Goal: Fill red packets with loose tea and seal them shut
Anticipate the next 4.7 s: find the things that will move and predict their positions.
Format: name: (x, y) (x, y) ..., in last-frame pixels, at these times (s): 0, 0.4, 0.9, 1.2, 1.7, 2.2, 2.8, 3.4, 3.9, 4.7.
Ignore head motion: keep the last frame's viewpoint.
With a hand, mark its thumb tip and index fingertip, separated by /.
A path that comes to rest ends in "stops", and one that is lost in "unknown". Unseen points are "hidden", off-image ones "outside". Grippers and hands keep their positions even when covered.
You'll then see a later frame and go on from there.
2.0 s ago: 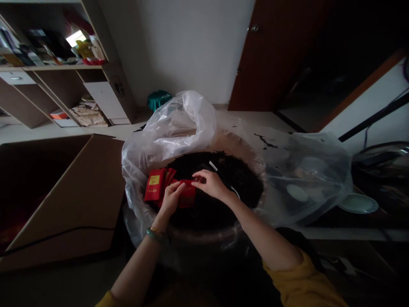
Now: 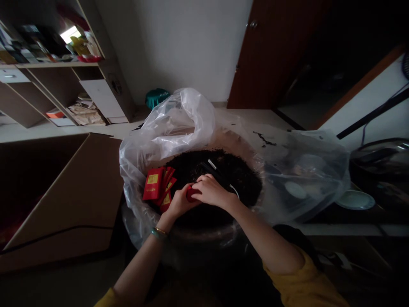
left hand: (199, 201)/(196, 186) (199, 195)/(191, 189) (195, 183)/(195, 184) (201, 194)/(196, 186) (202, 209)/(202, 192) (200, 208)/(199, 193) (200, 204)/(197, 188) (200, 194)/(194, 183) (201, 199)/(197, 193) (198, 194)/(196, 189)
right hand: (192, 196)/(194, 195) (191, 183)/(189, 175) (193, 178)/(194, 180) (199, 170)/(195, 172) (206, 193)/(197, 194) (202, 192)/(198, 187) (203, 180)/(202, 177) (192, 181)/(191, 180) (187, 181)/(188, 184) (210, 169)/(213, 161)

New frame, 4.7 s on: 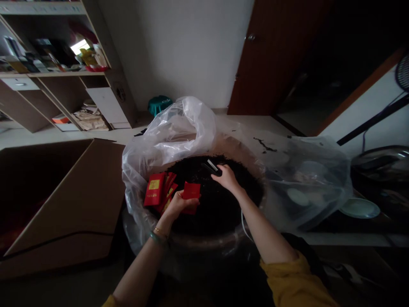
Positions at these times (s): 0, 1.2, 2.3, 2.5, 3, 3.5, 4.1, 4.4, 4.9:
red tea packet with yellow label: (190, 196) (190, 201) (188, 201) (187, 202) (192, 206) (97, 184) (91, 241) (91, 241) (105, 247)
black handheld heat sealer with white cord: (214, 169) (197, 185) (204, 177) (214, 173) stops
left hand: (200, 200)/(198, 195) (200, 200)/(197, 195) (192, 190)/(189, 185) (189, 188)/(187, 187) (187, 186)/(187, 191) (137, 178)/(137, 167) (141, 198)/(140, 192) (133, 266)/(132, 267) (126, 256)/(130, 255)
right hand: (212, 175)/(214, 167) (199, 190)/(195, 182) (205, 183)/(204, 173) (213, 179)/(213, 170) (193, 186)/(194, 190) (217, 161)/(208, 168) (200, 176)/(200, 181) (200, 180)/(201, 184) (199, 185)/(199, 187)

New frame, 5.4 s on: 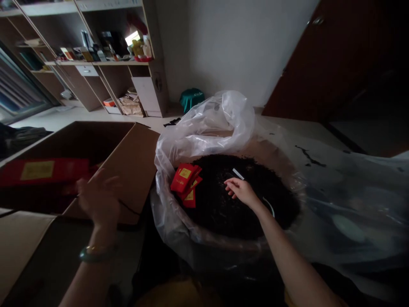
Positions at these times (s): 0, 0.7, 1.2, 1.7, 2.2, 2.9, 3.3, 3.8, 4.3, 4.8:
red tea packet with yellow label: (183, 177) (207, 183) (212, 183) (216, 191) (213, 193) (213, 194) (218, 193) (219, 195) (225, 191) (227, 192)
red tea packet with yellow label: hidden hidden hidden hidden (207, 182) (187, 182) stops
right hand: (227, 183)/(224, 184) (219, 183)/(217, 178) (215, 187)/(216, 174) (220, 183)/(217, 171) (225, 180)/(224, 186) (226, 184)/(225, 192) (220, 186)/(220, 186) (220, 190)/(222, 192) (221, 195)/(220, 194) (226, 185)/(215, 190)

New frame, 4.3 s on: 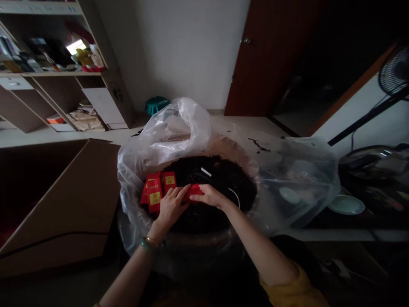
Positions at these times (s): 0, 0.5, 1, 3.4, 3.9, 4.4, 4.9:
black handheld heat sealer with white cord: (208, 175) (208, 175) (208, 175) (219, 159) (223, 165) (211, 164) (226, 175)
red tea packet with yellow label: (192, 193) (195, 193) (196, 197) (189, 201) (189, 201) (189, 201) (192, 208)
left hand: (186, 202)/(189, 185) (190, 199)/(191, 185) (194, 203)/(194, 188) (198, 158)/(197, 157) unknown
right hand: (188, 198)/(189, 197) (191, 187)/(185, 194) (196, 187)/(186, 194) (222, 163)/(216, 170) (225, 166)/(221, 172) (215, 169)/(211, 174) (226, 180)/(229, 182)

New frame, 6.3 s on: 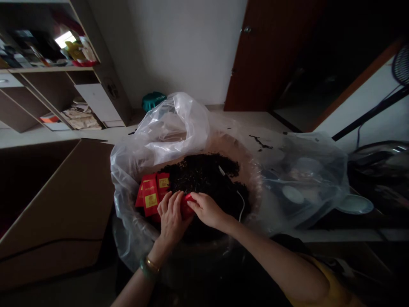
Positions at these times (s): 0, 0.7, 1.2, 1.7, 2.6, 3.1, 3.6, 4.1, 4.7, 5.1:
left hand: (188, 209)/(182, 191) (186, 208)/(181, 195) (190, 202)/(184, 189) (193, 204)/(188, 193) (196, 206)/(184, 190) (194, 208)/(185, 189) (191, 205)/(186, 192) stops
right hand: (188, 201)/(187, 206) (207, 202)/(195, 183) (202, 187)/(198, 181) (199, 191)/(193, 185) (190, 203)/(181, 191) (188, 205)/(190, 213) (191, 199)/(192, 202) (188, 198)/(187, 202) (201, 194)/(195, 185) (196, 189)/(192, 186)

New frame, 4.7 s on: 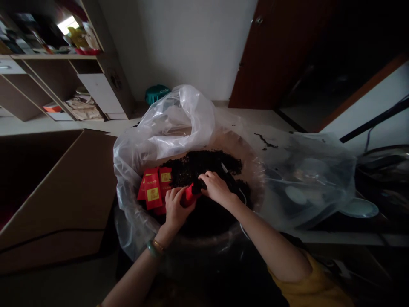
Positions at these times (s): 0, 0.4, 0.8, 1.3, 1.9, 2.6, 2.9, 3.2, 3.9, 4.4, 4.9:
left hand: (192, 199)/(188, 187) (192, 199)/(187, 186) (192, 199)/(186, 185) (190, 198)/(182, 186) (189, 199)/(182, 185) (193, 201)/(181, 181) (193, 201)/(181, 181) (193, 201)/(181, 181) (196, 202)/(182, 182) (200, 207)/(194, 195) (198, 204)/(192, 195)
right hand: (202, 190)/(197, 181) (199, 185)/(195, 181) (196, 189)/(190, 180) (191, 191)/(188, 186) (197, 190)/(192, 182) (197, 185)/(195, 181) (197, 185)/(190, 177) (196, 190)/(186, 186) (192, 192)/(190, 194) (195, 190)/(197, 196) (192, 194)/(192, 197)

